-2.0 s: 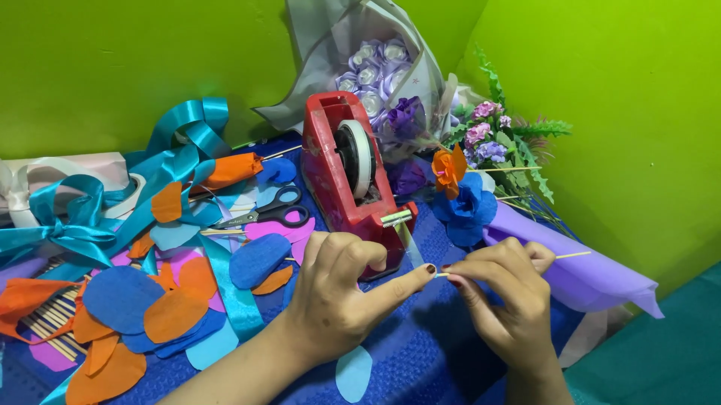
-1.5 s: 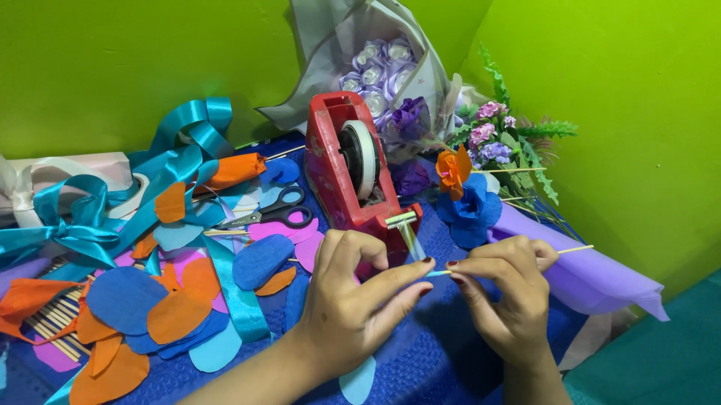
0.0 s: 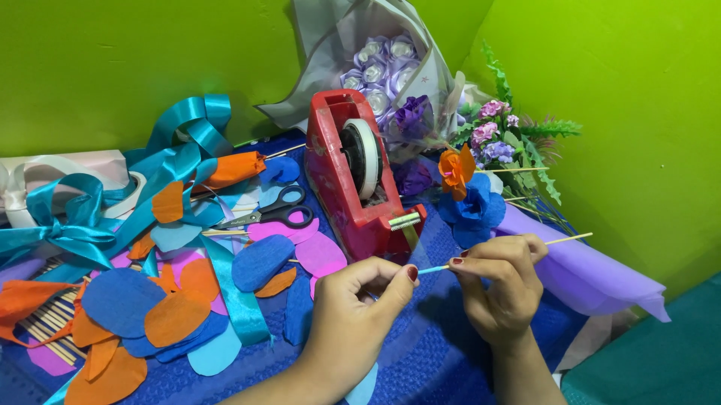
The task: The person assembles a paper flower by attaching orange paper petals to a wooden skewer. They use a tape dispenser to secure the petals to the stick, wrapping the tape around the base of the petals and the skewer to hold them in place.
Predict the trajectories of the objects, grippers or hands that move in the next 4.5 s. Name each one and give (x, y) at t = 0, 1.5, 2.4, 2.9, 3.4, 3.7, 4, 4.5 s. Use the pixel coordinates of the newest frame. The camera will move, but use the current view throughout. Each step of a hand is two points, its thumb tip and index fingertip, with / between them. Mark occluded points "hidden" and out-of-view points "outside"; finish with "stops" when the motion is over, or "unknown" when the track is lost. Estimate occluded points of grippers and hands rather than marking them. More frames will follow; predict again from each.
wooden skewer with blue tip: (502, 253) (506, 248) (506, 241) (504, 241) (499, 238) (498, 241) (495, 238) (501, 241)
left hand: (414, 272)/(418, 288) (407, 265)/(413, 272) stops
right hand: (457, 256)/(458, 265) (450, 251)/(444, 256) (455, 247)/(436, 259) (454, 244)/(434, 261) (451, 244)/(432, 259) (441, 250)/(431, 256) (435, 258)/(426, 256) (431, 253)/(429, 253)

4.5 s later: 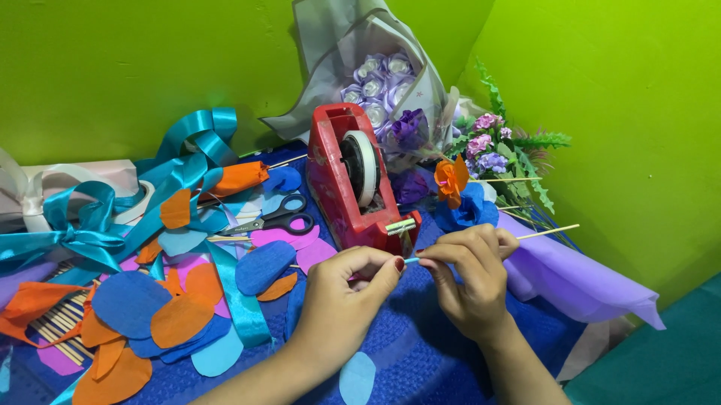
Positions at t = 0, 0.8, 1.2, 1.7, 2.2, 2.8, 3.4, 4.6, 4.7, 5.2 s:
wooden skewer with blue tip: (489, 244) (483, 238) (473, 237) (479, 232) (472, 229) (474, 226) stops
left hand: (400, 263)/(407, 273) (392, 254)/(399, 260) (392, 255)/(393, 259) (388, 248)/(394, 260) (390, 249)/(402, 255) (392, 252)/(398, 255) (399, 260)/(403, 263) (403, 271)/(409, 244) (402, 273)/(407, 242) (414, 276)/(409, 240)
right hand: (423, 256)/(422, 256) (423, 250)/(422, 250) (430, 243)/(418, 251) (423, 242)/(426, 241) (429, 241)/(429, 239) (427, 239)/(426, 240) (435, 234)/(430, 249) stops

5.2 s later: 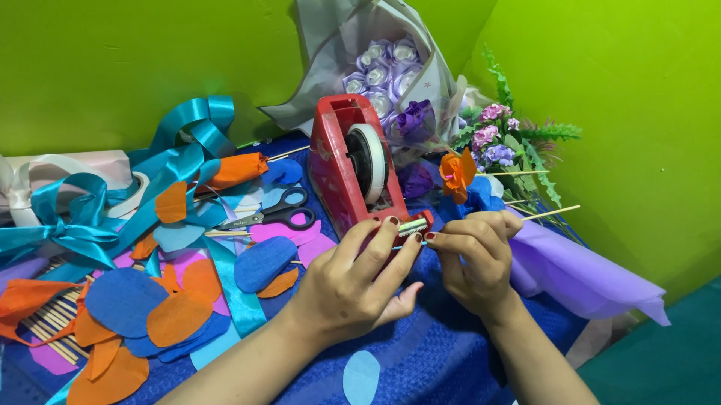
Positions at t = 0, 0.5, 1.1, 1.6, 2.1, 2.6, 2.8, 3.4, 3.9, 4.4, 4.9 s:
wooden skewer with blue tip: (489, 227) (489, 227) (489, 227) (488, 227) (497, 235) (468, 239) (349, 216) (272, 250) (273, 270) (236, 253) (232, 273)
left hand: (420, 277)/(416, 240) (427, 275)/(417, 236) (414, 281)/(412, 240) (417, 287)/(413, 240) (420, 289)/(407, 239) (336, 307)/(333, 291) (205, 289)/(250, 293) (192, 346)/(213, 324) (202, 349)/(208, 327) (133, 333)/(155, 305) (142, 327)/(153, 299)
right hand: (443, 230)/(435, 243) (442, 232)/(434, 241) (443, 228)/(434, 242) (443, 230)/(436, 243) (461, 238)/(456, 250) (382, 268)/(370, 279) (250, 272)/(247, 280) (182, 324)/(201, 329) (174, 335)/(189, 342) (174, 295)/(166, 299) (192, 291)/(174, 288)

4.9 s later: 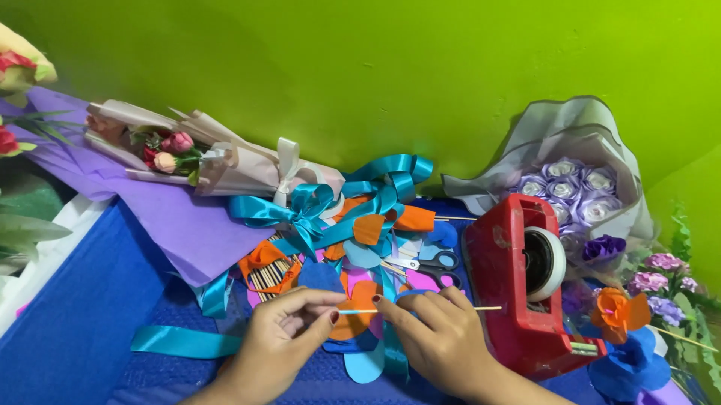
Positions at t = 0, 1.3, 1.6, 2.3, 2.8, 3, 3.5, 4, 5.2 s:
wooden skewer with blue tip: (417, 309) (360, 352) (360, 356) (389, 295) (393, 310) (388, 315) (373, 341) (389, 322) (413, 312)
orange paper petal: (348, 323) (348, 323) (348, 323) (348, 323) (350, 320) (341, 305) (309, 290) (326, 293) (333, 332)
left hand: (335, 315)/(347, 298) (320, 307)/(328, 308) (321, 309)/(328, 308) (323, 296)/(337, 292) (334, 314)/(332, 310) (325, 304)/(323, 308) (312, 289)/(310, 297) (320, 290)/(329, 289) (341, 318)/(346, 325)
right hand: (388, 310)/(379, 302) (389, 385)/(370, 371) (376, 377)/(372, 374) (411, 324)/(387, 318) (408, 337)/(387, 328) (403, 340)/(383, 336) (397, 377)/(385, 357) (418, 338)/(401, 319) (416, 313)/(399, 301)

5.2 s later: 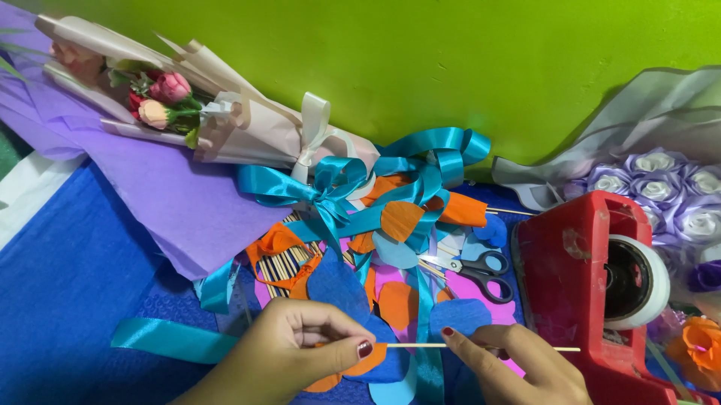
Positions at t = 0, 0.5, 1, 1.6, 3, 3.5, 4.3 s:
wooden skewer with blue tip: (462, 347) (459, 342) (432, 338) (484, 360) (496, 401) (500, 394) (519, 313)
orange paper petal: (356, 357) (349, 349) (343, 337) (353, 343) (362, 365) (368, 359) (377, 331)
left hand: (368, 343)/(373, 350) (368, 342)/(372, 338) (365, 336)/(373, 329) (377, 357)/(384, 334) (380, 383)/(393, 368) (378, 382)/(385, 359) (391, 342)/(388, 311)
right hand: (464, 346)/(445, 330) (464, 346)/(439, 324) (452, 347)/(453, 330) (710, 347)/(713, 379) (703, 389)/(685, 386) (672, 401)/outside (650, 387)/(643, 398)

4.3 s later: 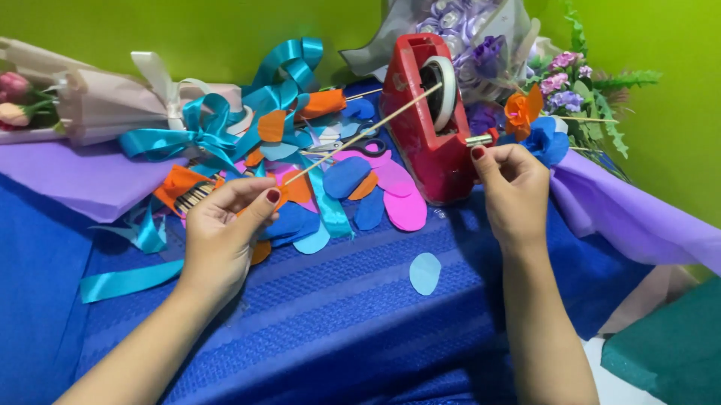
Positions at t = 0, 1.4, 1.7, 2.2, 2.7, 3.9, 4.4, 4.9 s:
wooden skewer with blue tip: (358, 136) (318, 116) (317, 120) (344, 113) (343, 108) (365, 133) (360, 131) (379, 122)
orange paper petal: (274, 198) (301, 182) (299, 185) (296, 184) (292, 176) (319, 189) (289, 182) (303, 184)
left hand: (278, 194)/(272, 179) (298, 180)/(294, 167) (299, 181)/(296, 170) (305, 185)/(291, 167) (299, 178)/(287, 157) (316, 189)/(334, 189) (299, 173)/(300, 159) (300, 180)/(301, 172)
right hand: (474, 148)/(477, 160) (311, 158)/(304, 150) (307, 164)/(301, 157) (310, 169)/(304, 161) (313, 170)/(310, 147) (335, 186)/(312, 162) (316, 178)/(305, 151) (317, 170)/(304, 161)

